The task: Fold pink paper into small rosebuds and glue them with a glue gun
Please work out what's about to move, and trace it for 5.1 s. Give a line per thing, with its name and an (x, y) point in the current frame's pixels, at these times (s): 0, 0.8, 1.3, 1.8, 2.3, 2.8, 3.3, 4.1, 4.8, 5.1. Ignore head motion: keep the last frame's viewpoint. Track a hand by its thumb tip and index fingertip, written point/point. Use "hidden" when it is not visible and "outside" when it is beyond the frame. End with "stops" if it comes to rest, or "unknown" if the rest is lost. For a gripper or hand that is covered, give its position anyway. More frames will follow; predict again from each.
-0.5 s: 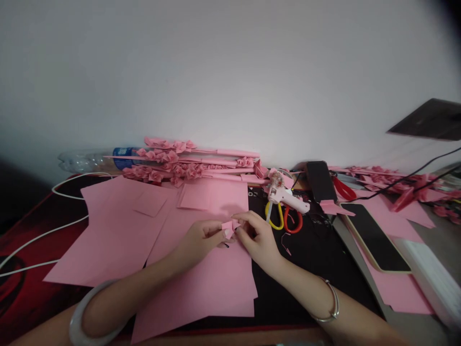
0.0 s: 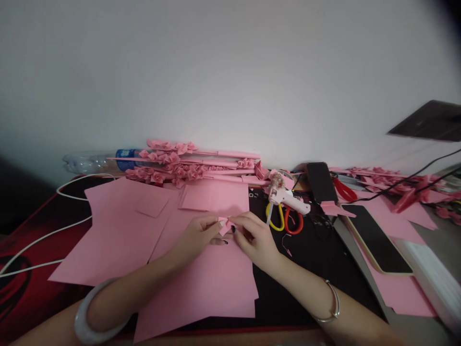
small folded pink paper piece: (225, 226) (223, 224) (231, 237) (232, 235) (231, 230) (231, 231) (231, 232) (230, 231) (229, 234) (231, 235)
left hand: (230, 222)/(233, 225) (229, 221)/(232, 222) (235, 237)/(233, 245) (233, 237)/(235, 245) (226, 226)/(232, 227) (226, 232)/(233, 225) (223, 233)/(235, 226) (225, 231)/(234, 225) (232, 227)/(229, 250) (233, 229)/(231, 250)
right hand: (238, 230)/(227, 221) (237, 238)/(224, 216) (235, 232)/(241, 245) (236, 229)/(245, 242) (236, 232)/(243, 244) (235, 236)/(244, 247) (235, 239)/(243, 249) (236, 235)/(237, 244) stops

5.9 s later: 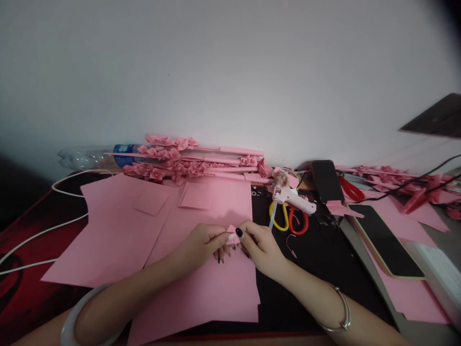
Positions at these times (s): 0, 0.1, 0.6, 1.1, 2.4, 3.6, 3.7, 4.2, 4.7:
left hand: (234, 235)/(231, 251) (234, 235)/(231, 252) (236, 240)/(235, 251) (237, 238)/(231, 256) (236, 233)/(237, 242) (234, 232)/(236, 238) (235, 233)/(236, 241) (232, 229)/(236, 236) (234, 232)/(236, 242)
right hand: (239, 232)/(240, 246) (239, 233)/(240, 246) (239, 229)/(240, 243) (236, 233)/(244, 245) (233, 236)/(240, 235) (236, 232)/(242, 239) (238, 231)/(243, 238) (235, 234)/(238, 235) (238, 229)/(244, 237)

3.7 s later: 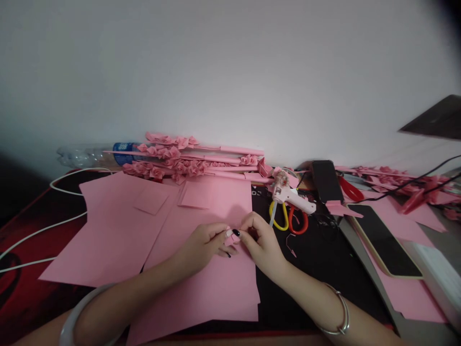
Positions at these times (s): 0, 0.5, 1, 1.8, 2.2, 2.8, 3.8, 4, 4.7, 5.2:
small folded pink paper piece: (232, 237) (230, 231) (232, 237) (232, 235) (232, 234) (233, 236) (237, 239) (232, 229) (230, 225) (230, 225)
left hand: (235, 232)/(237, 241) (233, 228)/(237, 235) (235, 232)/(236, 241) (237, 237)/(236, 243) (237, 234)/(237, 241) (239, 235)/(238, 246) (241, 239)/(232, 255) (237, 230)/(234, 245) (237, 230)/(238, 237) (239, 223)/(234, 239)
right hand: (238, 230)/(244, 237) (235, 233)/(238, 234) (238, 228)/(244, 236) (236, 229)/(244, 233) (239, 222)/(243, 232) (237, 228)/(247, 245) (241, 223)/(246, 235) (239, 225)/(243, 227) (239, 228)/(246, 239) (238, 235)/(241, 249)

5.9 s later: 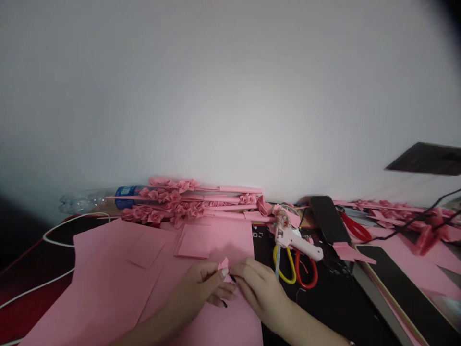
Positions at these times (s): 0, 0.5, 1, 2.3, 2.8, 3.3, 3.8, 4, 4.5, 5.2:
small folded pink paper piece: (224, 267) (229, 272) (229, 272) (232, 284) (232, 275) (231, 271) (232, 279) (232, 279) (230, 287) (233, 290)
left hand: (235, 262)/(232, 282) (235, 268)/(235, 289) (235, 267)/(235, 287) (238, 290)/(237, 303) (232, 273)/(238, 282) (230, 270)/(231, 274) (236, 285)/(242, 281) (237, 286)/(241, 283) (235, 283)/(238, 283) (237, 290)/(238, 289)
right hand: (239, 275)/(229, 276) (246, 280)/(237, 286) (246, 284)/(238, 293) (237, 286)/(246, 304) (246, 280)/(241, 287) (239, 284)/(233, 277) (235, 288)/(240, 285) (237, 284)/(240, 286) (236, 286)/(240, 294) (242, 278)/(244, 286)

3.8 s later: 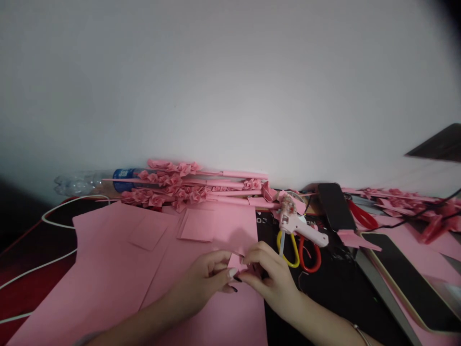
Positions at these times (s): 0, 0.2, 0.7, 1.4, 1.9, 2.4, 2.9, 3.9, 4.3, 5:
small folded pink paper piece: (236, 263) (236, 264) (234, 271) (236, 274) (236, 276) (236, 277) (234, 280) (235, 262) stops
left hand: (240, 270)/(246, 265) (241, 271)/(245, 267) (240, 268)/(242, 267) (240, 274)/(241, 273) (240, 273)/(235, 273) (239, 277)/(235, 271) (239, 274)/(235, 265) (238, 261)/(241, 269) (241, 262)/(242, 268) (243, 267)/(238, 266)
right hand: (239, 272)/(244, 270) (241, 268)/(244, 270) (240, 270)/(243, 277) (245, 262)/(248, 270) (242, 265)/(248, 272) (242, 265)/(248, 273) (238, 268)/(251, 276) (249, 259)/(249, 263) (245, 262)/(252, 272) (245, 260)/(252, 269)

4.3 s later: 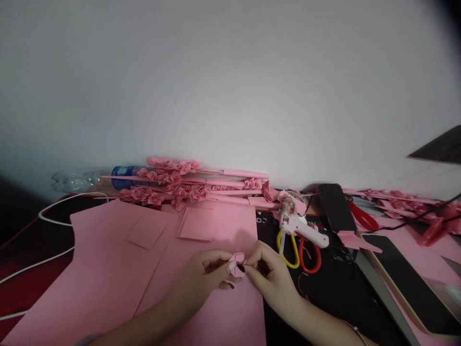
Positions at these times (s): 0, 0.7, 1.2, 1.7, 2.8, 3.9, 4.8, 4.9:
right hand: (244, 262)/(251, 273) (245, 260)/(252, 269) (242, 269)/(248, 281) (240, 269)/(245, 278) (244, 263)/(255, 278) (251, 257)/(252, 272) (250, 262)/(243, 268) (249, 263)/(239, 264)

